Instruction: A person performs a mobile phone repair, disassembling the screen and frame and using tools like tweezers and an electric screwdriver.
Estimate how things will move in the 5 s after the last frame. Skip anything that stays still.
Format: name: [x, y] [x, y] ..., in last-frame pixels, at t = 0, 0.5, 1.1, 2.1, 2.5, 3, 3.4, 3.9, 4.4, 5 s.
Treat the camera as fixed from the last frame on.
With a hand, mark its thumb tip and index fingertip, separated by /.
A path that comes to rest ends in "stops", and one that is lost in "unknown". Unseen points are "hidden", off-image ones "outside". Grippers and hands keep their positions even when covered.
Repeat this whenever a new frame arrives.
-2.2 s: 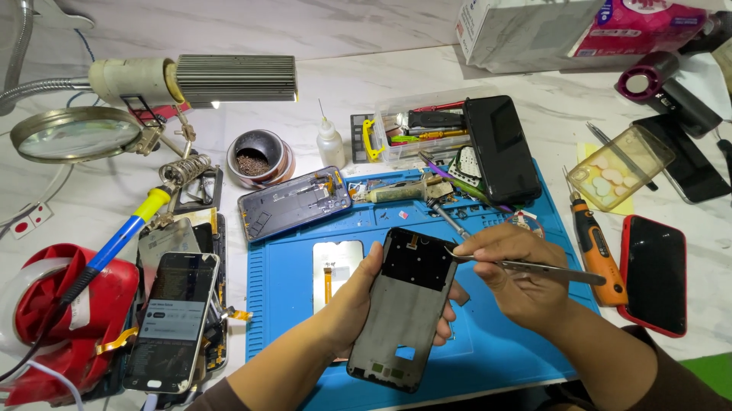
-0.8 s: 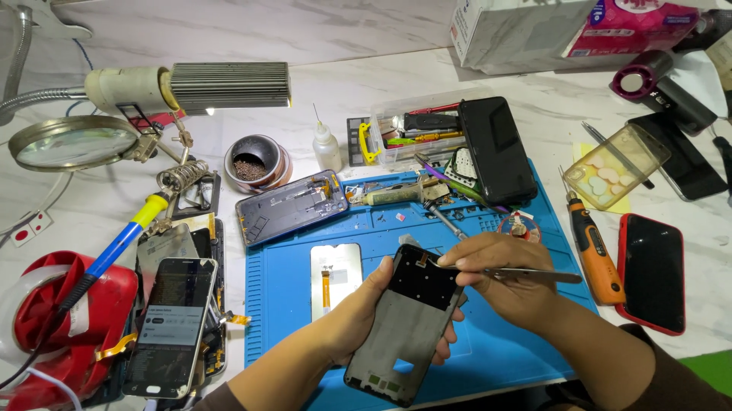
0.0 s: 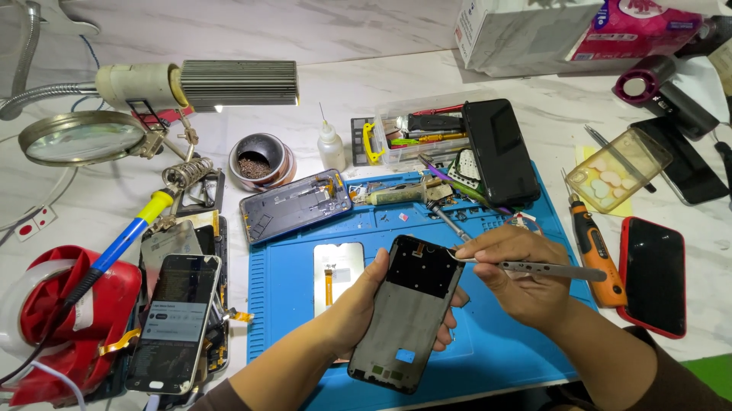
metal tweezers: [530, 267] [530, 271] [533, 268] [523, 266] [513, 260] [557, 267] [512, 267] [512, 266] [506, 261] [502, 259]
left hand: [381, 247]/[460, 301] [388, 252]/[462, 306] [385, 251]/[461, 304] [385, 251]/[460, 307] [392, 253]/[462, 309] [381, 245]/[458, 299] [382, 246]/[457, 292] [392, 252]/[463, 305] [394, 249]/[466, 313] [395, 251]/[465, 317]
right hand: [475, 267]/[479, 258] [477, 270]/[478, 264] [481, 263]/[482, 261] [467, 273]/[471, 260] [463, 274]/[465, 262] [511, 264]/[502, 252] [468, 270]/[471, 254] [473, 266]/[475, 256] [469, 271]/[471, 256] [460, 269]/[469, 255]

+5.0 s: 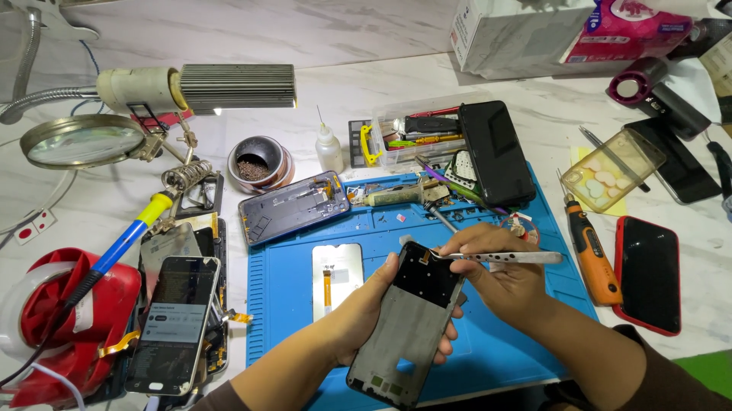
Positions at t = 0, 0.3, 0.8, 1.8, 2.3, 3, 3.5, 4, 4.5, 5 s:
black and gray phone frame: [406, 324] [406, 327] [405, 326] [409, 325] [410, 324] [397, 306] [395, 308] [390, 307] [384, 308] [355, 292]
metal tweezers: [496, 257] [500, 258] [499, 255] [504, 253] [493, 259] [451, 232] [445, 229] [432, 266] stops
orange and black electric rotary tool: [589, 244] [589, 244] [589, 244] [589, 244] [589, 244] [589, 244] [589, 244] [589, 244] [579, 256] [623, 166]
left hand: [392, 251]/[461, 315] [393, 252]/[462, 320] [399, 253]/[462, 325] [397, 253]/[464, 320] [398, 252]/[463, 311] [368, 231]/[448, 282] [367, 232]/[450, 284] [353, 232]/[443, 282] [344, 236]/[435, 281] [316, 311]/[390, 249]
right hand: [456, 267]/[464, 253] [457, 268]/[464, 256] [452, 265]/[461, 256] [469, 260]/[472, 255] [460, 263]/[456, 256] [447, 235]/[466, 237] [450, 238]/[459, 237] [592, 227]/[622, 207] [555, 225]/[566, 226] [646, 159]/[663, 149]

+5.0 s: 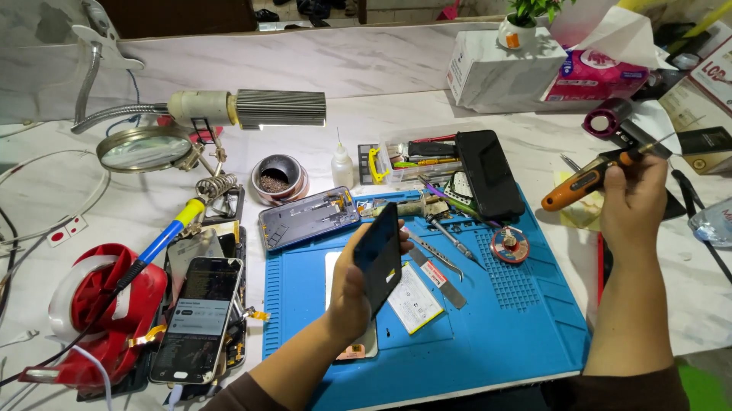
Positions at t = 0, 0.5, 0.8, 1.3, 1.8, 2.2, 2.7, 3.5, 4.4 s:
orange and black electric rotary tool: [595, 176] [572, 181] [625, 163] [530, 171] [522, 188] [478, 223] [419, 275] [413, 276] [413, 275]
left hand: [351, 267]/[405, 231] [346, 242]/[405, 225] [341, 238]/[402, 224] [332, 220]/[397, 216] [337, 219]/[403, 214] [332, 218]/[398, 210] [350, 226]/[398, 213] [332, 225]/[398, 215] [332, 225]/[397, 214]
right hand: [612, 170]/[625, 162] [545, 197]/[569, 175] [614, 161]/[610, 159] [513, 217]/[525, 164] [498, 234]/[501, 176] [472, 280]/[465, 217] [417, 311]/[411, 251] [418, 307]/[404, 249] [417, 306]/[404, 248]

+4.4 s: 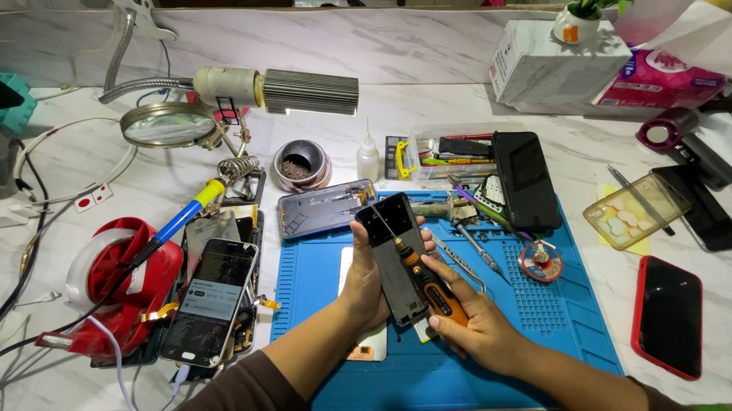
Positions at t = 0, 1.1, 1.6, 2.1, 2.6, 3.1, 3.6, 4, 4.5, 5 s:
black and gray phone frame: [396, 260] [396, 260] [395, 260] [396, 261] [396, 262] [395, 261] [396, 262] [397, 260] [410, 284] [432, 318]
orange and black electric rotary tool: [431, 285] [430, 286] [430, 286] [430, 286] [428, 287] [430, 287] [430, 286] [430, 286] [539, 246] [506, 254]
left hand: [351, 226]/[422, 219] [352, 227]/[421, 221] [353, 227]/[421, 220] [354, 228]/[422, 221] [354, 226]/[423, 221] [354, 226]/[422, 220] [354, 227]/[422, 220] [354, 227]/[421, 220] [385, 219]/[451, 269] [400, 236]/[471, 256]
right hand: [433, 320]/[425, 256] [433, 319]/[424, 257] [432, 319]/[423, 257] [433, 318]/[423, 256] [431, 318]/[420, 259] [431, 318]/[420, 259] [431, 318]/[421, 258] [432, 318]/[422, 258] [497, 274]/[516, 239] [482, 276]/[487, 261]

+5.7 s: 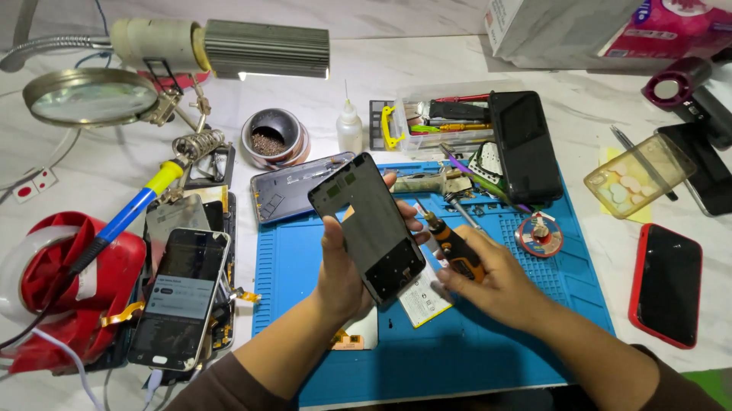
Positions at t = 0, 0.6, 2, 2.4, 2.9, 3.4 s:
black and gray phone frame: [367, 229] [321, 204] stops
orange and black electric rotary tool: [457, 253] [484, 256] [481, 263] [479, 265] [479, 266] [478, 275]
left hand: [326, 220]/[392, 181] [266, 214]/[351, 165] [260, 215]/[344, 167] [260, 216]/[346, 165] stops
right hand: [441, 272]/[438, 252] [479, 275]/[492, 262] [474, 278]/[481, 275] [473, 280]/[476, 285] [473, 281]/[474, 285] [473, 290]/[478, 288]

